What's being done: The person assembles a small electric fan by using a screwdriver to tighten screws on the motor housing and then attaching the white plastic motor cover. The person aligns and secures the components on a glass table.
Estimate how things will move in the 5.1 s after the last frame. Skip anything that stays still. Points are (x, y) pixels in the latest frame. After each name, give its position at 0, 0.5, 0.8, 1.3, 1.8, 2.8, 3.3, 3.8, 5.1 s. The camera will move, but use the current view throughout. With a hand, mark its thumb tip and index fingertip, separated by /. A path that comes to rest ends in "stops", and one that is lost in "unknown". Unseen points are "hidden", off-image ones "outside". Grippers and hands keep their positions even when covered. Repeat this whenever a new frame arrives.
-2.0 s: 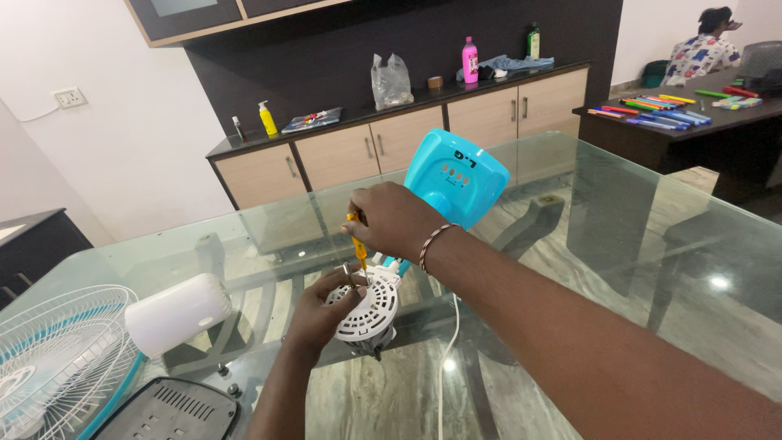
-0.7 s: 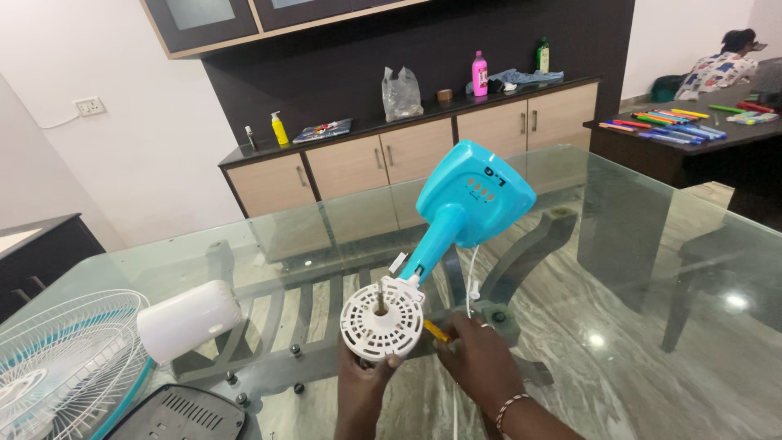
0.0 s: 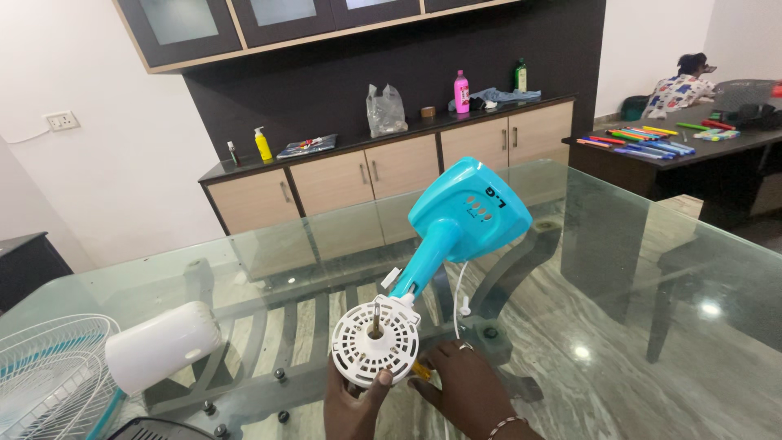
turquoise table fan body: (422, 269) (418, 264) (416, 251) (345, 228) (350, 236) (350, 240) (352, 241) (351, 242) (360, 253)
white plastic motor cover: (164, 346) (164, 346) (164, 346) (164, 346) (164, 346) (164, 346) (169, 346) (189, 305) (255, 165)
yellow screwdriver: (422, 369) (407, 359) (407, 359) (407, 359) (407, 359) (407, 359) (407, 359) (407, 359) hidden
left hand: (389, 370)/(354, 338) (385, 372)/(357, 338) (375, 345)/(348, 313) (306, 141)/(267, 158) (369, 119)/(325, 146) (276, 264)/(252, 237) (200, 372)/(183, 311) (217, 328)/(165, 284) (185, 140)/(232, 176)
right hand: (415, 387)/(426, 367) (434, 329)/(425, 281) (414, 297)/(393, 252) (325, 251)/(340, 222) (333, 246)/(350, 227) (333, 239)/(354, 216) (335, 242)/(355, 217) (335, 245)/(355, 220) (276, 225)/(296, 147)

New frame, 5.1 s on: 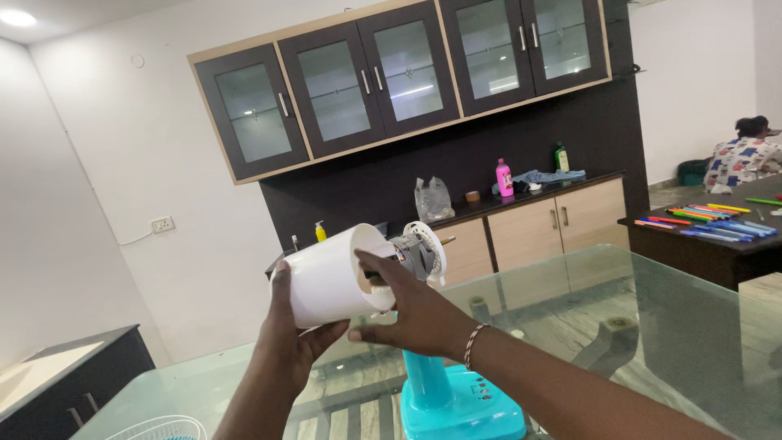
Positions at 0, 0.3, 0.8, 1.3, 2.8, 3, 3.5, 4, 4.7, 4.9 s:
turquoise table fan body: (425, 361) (417, 335) (413, 326) (412, 328) (408, 331) (410, 330) (404, 329) (402, 330) (376, 346) (376, 346)
white plastic motor cover: (332, 279) (341, 267) (315, 268) (327, 288) (353, 278) (361, 261) (380, 259) (371, 254) (337, 276) (343, 273)
left hand: (279, 263)/(308, 282) (318, 259)/(289, 267) (283, 257)/(273, 268) (285, 277)/(284, 290) (312, 278)/(294, 291) (332, 251)/(295, 263) (346, 243)/(318, 266) (326, 241)/(316, 262) (288, 266)/(285, 293) (301, 264)/(277, 280)
right hand: (351, 336)/(365, 259) (364, 280)/(366, 273) (422, 243)/(434, 213) (423, 244)/(426, 246) (425, 242)/(426, 235) (422, 241)/(429, 228) (446, 240)/(446, 240) (387, 324)/(407, 301) (372, 342)/(386, 332) (372, 344)/(388, 335)

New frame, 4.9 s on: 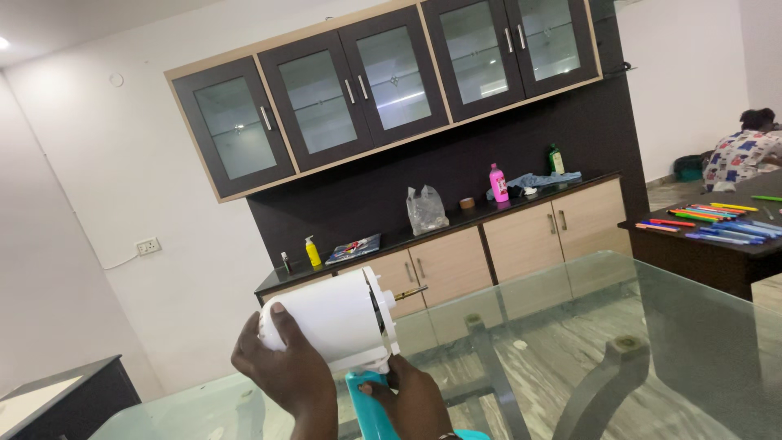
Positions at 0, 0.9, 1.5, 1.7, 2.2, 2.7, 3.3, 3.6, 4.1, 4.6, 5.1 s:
turquoise table fan body: (368, 394) (370, 390) (363, 396) (379, 399) (383, 397) (379, 401) (378, 404) (379, 401) (378, 401) (381, 401) (387, 412)
white plastic motor cover: (324, 320) (336, 321) (325, 332) (336, 338) (343, 335) (340, 336) (334, 329) stops
left hand: (280, 307)/(255, 322) (367, 356)/(328, 280) (353, 377)/(317, 293) (358, 386)/(330, 293) (375, 386)/(343, 291) (373, 385)/(344, 292) (364, 380)/(339, 287) (361, 405)/(338, 285) (350, 384)/(334, 286) (360, 386)/(334, 285) (405, 373)/(335, 288)
right hand: (364, 387)/(383, 374) (365, 385)/(383, 370) (374, 405)/(383, 378) (415, 349)/(429, 314) (389, 346)/(384, 288) (380, 351)/(380, 287) (393, 372)/(378, 285) (400, 364)/(375, 279) (396, 367)/(376, 274) (400, 362)/(381, 280) (400, 356)/(382, 283)

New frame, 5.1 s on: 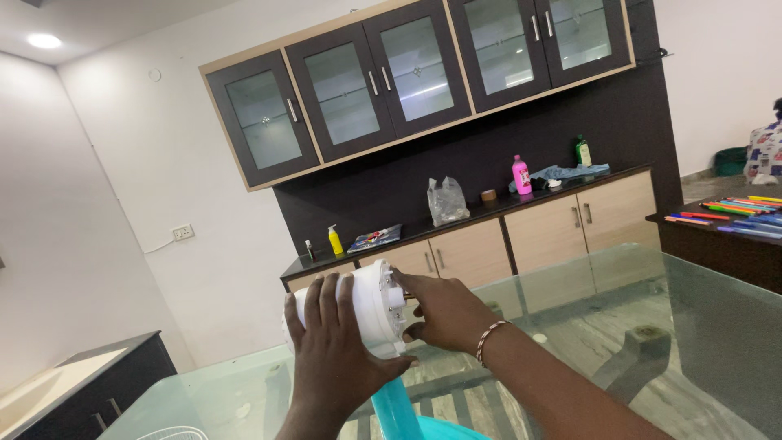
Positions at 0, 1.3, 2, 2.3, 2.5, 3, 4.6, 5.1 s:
turquoise table fan body: (392, 394) (383, 387) (386, 390) (386, 390) (392, 392) (394, 389) (422, 385) (423, 382)
white plastic motor cover: (348, 314) (335, 317) (323, 325) stops
left hand: (411, 358)/(345, 274) (348, 330)/(306, 290) outside outside outside outside outside unknown
right hand: (407, 342)/(392, 271) (412, 308)/(405, 260) (459, 375)/(451, 350) (553, 426)/(544, 410) outside/(556, 427) outside/(547, 428) (396, 394)/(418, 371) (403, 397)/(436, 376)

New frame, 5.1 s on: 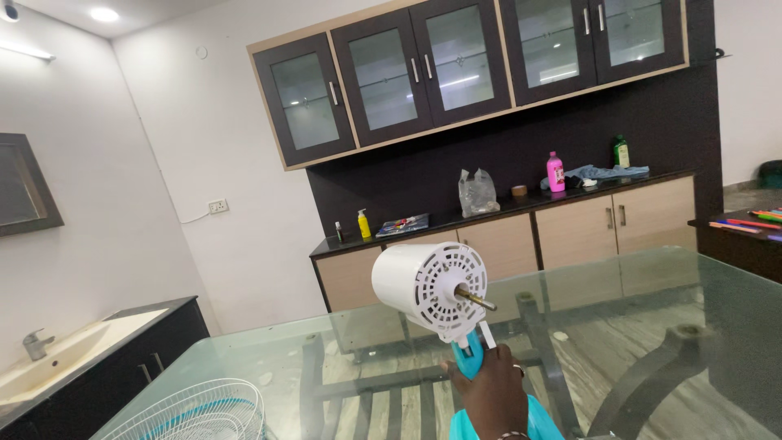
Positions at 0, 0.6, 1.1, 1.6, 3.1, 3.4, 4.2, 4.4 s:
turquoise table fan body: (468, 354) (475, 365) (473, 355) (491, 364) (533, 381) stops
white plastic motor cover: (403, 277) (403, 277) (403, 277) (403, 277) (506, 277) (501, 286) stops
right hand: (446, 367)/(479, 351) (456, 376)/(478, 363) (458, 387)/(489, 364) (479, 405)/(499, 371) (553, 265)/(500, 251) (547, 253)/(497, 260) (537, 250)/(493, 269) (534, 243)/(487, 261)

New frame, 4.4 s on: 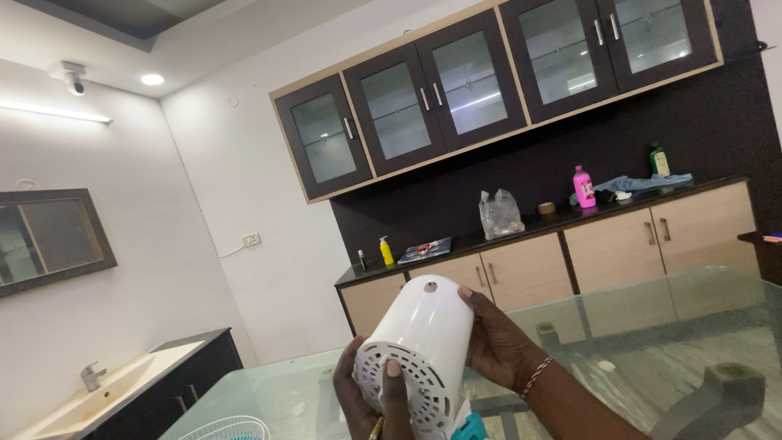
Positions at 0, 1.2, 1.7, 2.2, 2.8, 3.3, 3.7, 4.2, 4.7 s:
turquoise table fan body: (466, 428) (470, 430) (473, 432) (468, 424) (469, 422) (466, 421) (451, 431) outside outside
white plastic motor cover: (426, 328) (425, 328) (422, 330) (417, 320) (415, 317) (410, 315) (404, 324) (414, 324) (404, 328)
left hand: (392, 361)/(357, 346) (407, 365)/(354, 350) (426, 366)/(358, 350) (424, 365)/(357, 351) (415, 363)/(353, 349) (409, 361)/(353, 348) (381, 361)/(342, 345) (363, 361)/(344, 337) (350, 364)/(330, 340)
right hand: (463, 285)/(435, 299) (464, 292)/(442, 295) (451, 288)/(432, 305) (450, 277)/(420, 301) (449, 274)/(424, 293) (445, 272)/(425, 295) (442, 281)/(429, 291) (485, 335)/(468, 330) outside

